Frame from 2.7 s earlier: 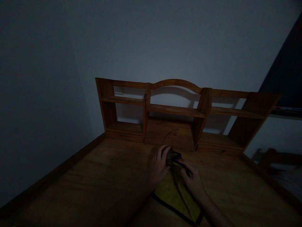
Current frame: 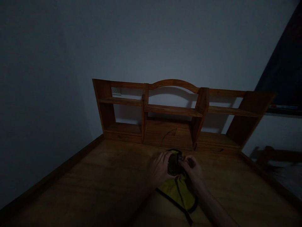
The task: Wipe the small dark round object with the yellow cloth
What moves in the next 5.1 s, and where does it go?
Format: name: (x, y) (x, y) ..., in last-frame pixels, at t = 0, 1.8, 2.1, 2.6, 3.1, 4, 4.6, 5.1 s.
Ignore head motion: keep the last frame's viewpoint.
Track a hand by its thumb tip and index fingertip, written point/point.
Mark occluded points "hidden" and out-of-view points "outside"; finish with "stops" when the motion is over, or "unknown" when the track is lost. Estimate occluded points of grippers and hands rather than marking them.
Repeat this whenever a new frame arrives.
small dark round object: (173, 165) (176, 166) (176, 169) (175, 167) (176, 166) (175, 168) (176, 169) (177, 171)
yellow cloth with dark trim: (179, 188) hidden (181, 193) (183, 194) (183, 187) (182, 189) (181, 190) (182, 192)
left hand: (178, 175)/(173, 154) (173, 170)/(175, 156) (176, 172)/(178, 159) (180, 178)/(175, 156) (179, 177)/(174, 154) (176, 178)/(175, 156) (179, 180)/(177, 158) (179, 181)/(178, 158)

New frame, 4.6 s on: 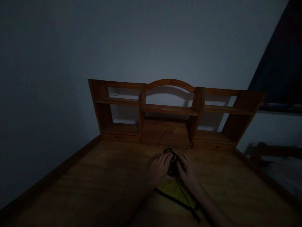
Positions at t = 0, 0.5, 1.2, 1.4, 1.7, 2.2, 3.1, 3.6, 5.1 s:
left hand: (176, 177)/(174, 156) (176, 178)/(175, 156) (178, 179)/(175, 157) (179, 179)/(174, 156) (178, 178)/(175, 156) (178, 180)/(177, 158) stops

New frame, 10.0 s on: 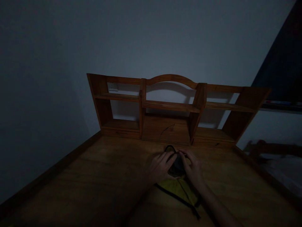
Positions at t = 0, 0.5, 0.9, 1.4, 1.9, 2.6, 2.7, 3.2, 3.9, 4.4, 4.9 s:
small dark round object: (176, 166) (176, 166) (176, 166) (176, 166) (175, 164) (168, 155) stops
yellow cloth with dark trim: (180, 185) (180, 186) (180, 185) (180, 186) (180, 185) (176, 182) (175, 182) (173, 180) (174, 180) stops
left hand: (180, 179)/(178, 155) (181, 179)/(178, 155) (180, 179)/(179, 155) (181, 180)/(178, 155) (180, 176)/(176, 154) (168, 161)/(168, 144) (168, 160)/(168, 143) (163, 159)/(171, 146) (163, 159)/(172, 146) (164, 160)/(170, 145) (165, 161)/(169, 145)
right hand: (182, 155)/(179, 151) (182, 155)/(178, 152) (182, 155)/(178, 152) (182, 155)/(178, 152) (182, 154)/(179, 152) (174, 165)/(169, 156) (174, 168)/(168, 156) (174, 166)/(165, 159) (172, 165)/(166, 159) (172, 165)/(169, 159) (170, 165)/(169, 158)

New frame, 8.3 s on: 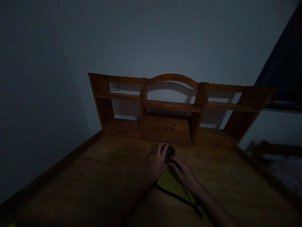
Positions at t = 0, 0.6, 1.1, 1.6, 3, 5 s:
yellow cloth with dark trim: (176, 183) (175, 183) (176, 183) (176, 183) (177, 175) (174, 159)
left hand: (169, 160)/(169, 144) (166, 160)/(169, 145) (165, 161)/(171, 146) (166, 161)/(171, 146) (166, 150)/(168, 146) unknown
right hand: (171, 165)/(167, 157) (170, 165)/(167, 158) (169, 166)/(167, 160) (170, 166)/(167, 160) (176, 164)/(173, 158) (170, 166)/(162, 153)

